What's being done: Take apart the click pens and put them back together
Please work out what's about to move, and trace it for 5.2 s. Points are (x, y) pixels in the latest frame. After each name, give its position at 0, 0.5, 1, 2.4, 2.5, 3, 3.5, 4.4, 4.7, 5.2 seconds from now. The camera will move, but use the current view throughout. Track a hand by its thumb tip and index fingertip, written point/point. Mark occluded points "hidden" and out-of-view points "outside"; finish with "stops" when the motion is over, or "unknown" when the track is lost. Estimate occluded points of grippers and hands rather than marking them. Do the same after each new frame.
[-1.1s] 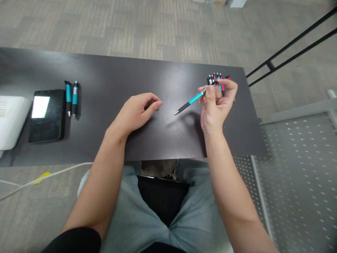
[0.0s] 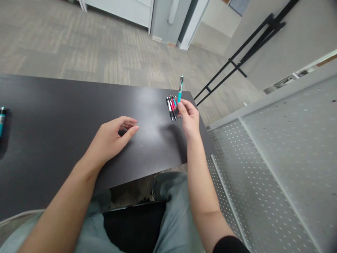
teal click pen: (180, 92) (191, 107) (186, 107) stops
teal click pen (barrel): (2, 122) (2, 122) (2, 122) (2, 122) (5, 120) (18, 111) (80, 118) (131, 129) (131, 125) (136, 123)
black pen grip section: outside outside outside outside hidden hidden hidden (124, 124) (126, 120) (127, 117)
left hand: (142, 128)/(136, 126) (143, 138)/(139, 136) (144, 138)/(139, 136) (93, 115)/(93, 116) (56, 113)/(50, 108) (63, 130)/(43, 114) (74, 127)/(80, 123) (116, 118)/(120, 118) (120, 109)/(125, 113) (118, 105)/(122, 111)
right hand: (176, 102)/(173, 101) (188, 108)/(191, 112) (187, 112)/(188, 114) (190, 102)/(195, 112) (190, 103)/(191, 111) (151, 121)/(149, 124) (141, 126)/(142, 127) (135, 125)/(132, 136) (135, 125)/(136, 134) (134, 126)/(137, 125)

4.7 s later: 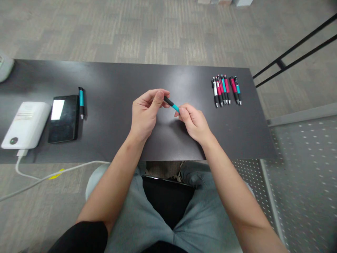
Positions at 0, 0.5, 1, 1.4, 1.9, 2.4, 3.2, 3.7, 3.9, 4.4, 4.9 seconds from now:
teal click pen (barrel): (175, 108) (179, 106) (177, 108) (176, 109) (179, 108) (179, 109) (179, 109) (178, 110) (179, 110) (171, 112) (168, 110)
small silver pen tip cone: hidden hidden hidden hidden (146, 99) (147, 102) (148, 106) hidden hidden hidden hidden
black pen grip section: (168, 102) (169, 100) (166, 105) (166, 106) (169, 106) (169, 107) (169, 108) (168, 108) (169, 108) (166, 108) (166, 99)
left hand: (166, 88)/(168, 95) (163, 85)/(164, 93) (167, 93)/(157, 108) (166, 93)/(150, 113) (148, 101)/(146, 102) (146, 107)/(151, 103) (151, 111)/(150, 107) (147, 107)/(148, 107) (147, 107)/(148, 108) (172, 108)/(168, 107) (170, 91)/(171, 97)
right hand: (177, 108)/(175, 118) (175, 109)/(176, 109) (174, 110)/(171, 109) (171, 112)/(172, 109) (175, 109)/(174, 110) (175, 109)/(175, 111) (175, 110)/(175, 112) (174, 110)/(175, 112) (175, 110)/(175, 112) (171, 113)/(168, 116) (167, 108)/(168, 120)

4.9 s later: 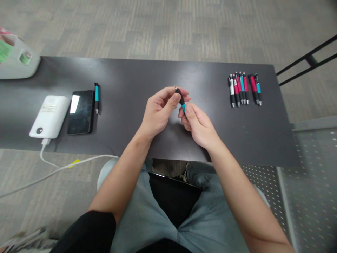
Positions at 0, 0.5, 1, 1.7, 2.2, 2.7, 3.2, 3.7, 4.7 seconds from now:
teal click pen (barrel): (184, 108) (188, 104) (188, 103) (193, 107) (194, 110) (203, 106) (203, 106) (201, 107) (198, 108)
black pen grip section: (180, 96) (175, 94) (177, 98) (183, 103) (179, 107) (165, 92) (168, 109) (166, 104) (166, 104)
small metal pen spring: hidden hidden hidden hidden hidden (185, 100) (185, 97) (183, 100) (180, 106)
thin white ink refill: hidden hidden hidden hidden hidden (190, 101) (190, 100) (188, 102) (184, 106)
left hand: (185, 88)/(184, 95) (189, 95)/(171, 97) (192, 96)/(174, 99) (194, 99)/(174, 104) (191, 97)/(165, 112) (168, 89)/(155, 93) (175, 114)/(169, 111) (176, 110)/(169, 110) (175, 104)/(176, 105)
right hand: (181, 106)/(179, 118) (182, 106)/(185, 105) (188, 104)/(184, 107) (185, 108)/(181, 107) (183, 108)/(180, 111) (194, 106)/(193, 108) (192, 103)/(194, 107) (191, 106)/(192, 108) (185, 107)/(187, 112)

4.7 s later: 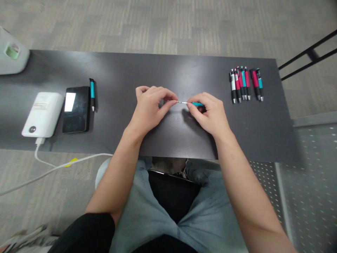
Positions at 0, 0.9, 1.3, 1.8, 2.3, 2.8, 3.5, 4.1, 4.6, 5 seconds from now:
teal click pen (barrel): (198, 105) (205, 101) (205, 101) (205, 101) (203, 101) (203, 101) (203, 102) (203, 101) (202, 102) (198, 103)
thin white ink refill: (184, 103) (189, 92) (188, 93) (188, 93) (187, 94) (186, 95) (186, 95) (186, 95) (184, 97) (182, 99)
left hand: (174, 100)/(176, 101) (169, 103)/(174, 103) (175, 103)/(177, 106) (170, 103)/(169, 100) (174, 104)/(179, 106) (174, 103)/(179, 107) (174, 107)/(178, 105) (168, 103)/(175, 104) (166, 103)/(173, 102) (174, 98)/(173, 102)
right hand: (185, 104)/(187, 108) (194, 97)/(193, 101) (193, 97)/(193, 102) (192, 98)/(192, 101) (192, 98)/(192, 101) (192, 99)/(191, 102) (191, 99)/(191, 102) (190, 99)/(191, 102) (189, 99)/(188, 103) (185, 102)/(184, 105)

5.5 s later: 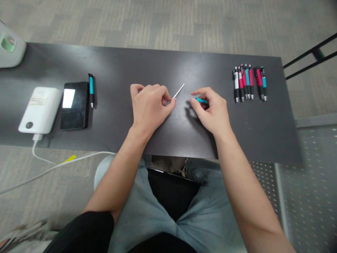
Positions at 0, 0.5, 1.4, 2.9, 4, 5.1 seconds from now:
teal click pen (barrel): (202, 101) (189, 110) (201, 91) (187, 87) (184, 91) (187, 96)
thin white ink refill: (178, 92) (179, 97) (174, 100) stops
left hand: (173, 99)/(168, 105) (142, 73)/(133, 89) (150, 83)/(145, 89) (144, 85)/(140, 91) (149, 82)/(143, 92) (152, 87)/(146, 93)
right hand: (188, 100)/(190, 98) (177, 112)/(174, 101) (197, 91)/(193, 93) (184, 85)/(183, 91) (175, 100)/(177, 87) (191, 100)/(184, 102)

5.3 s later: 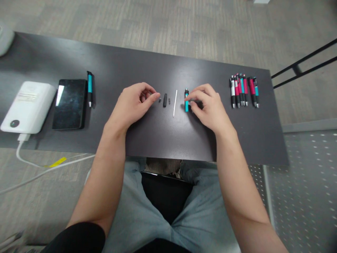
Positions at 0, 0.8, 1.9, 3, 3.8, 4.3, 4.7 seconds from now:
teal click pen (barrel): (187, 101) (199, 107) stops
thin white ink refill: (175, 103) (175, 103) (175, 115) (175, 105) (179, 98) stops
left hand: (158, 97)/(155, 97) (158, 103)/(162, 92) (159, 116)/(161, 118) (166, 106)/(164, 108) (170, 96)/(168, 101) (190, 95)/(172, 99) (185, 86)/(180, 88)
right hand: (193, 104)/(183, 103) (189, 98)/(190, 92) (182, 109)/(183, 104) (179, 105)/(177, 108) (183, 101)/(179, 104) (185, 104)/(178, 104) (200, 96)/(196, 96)

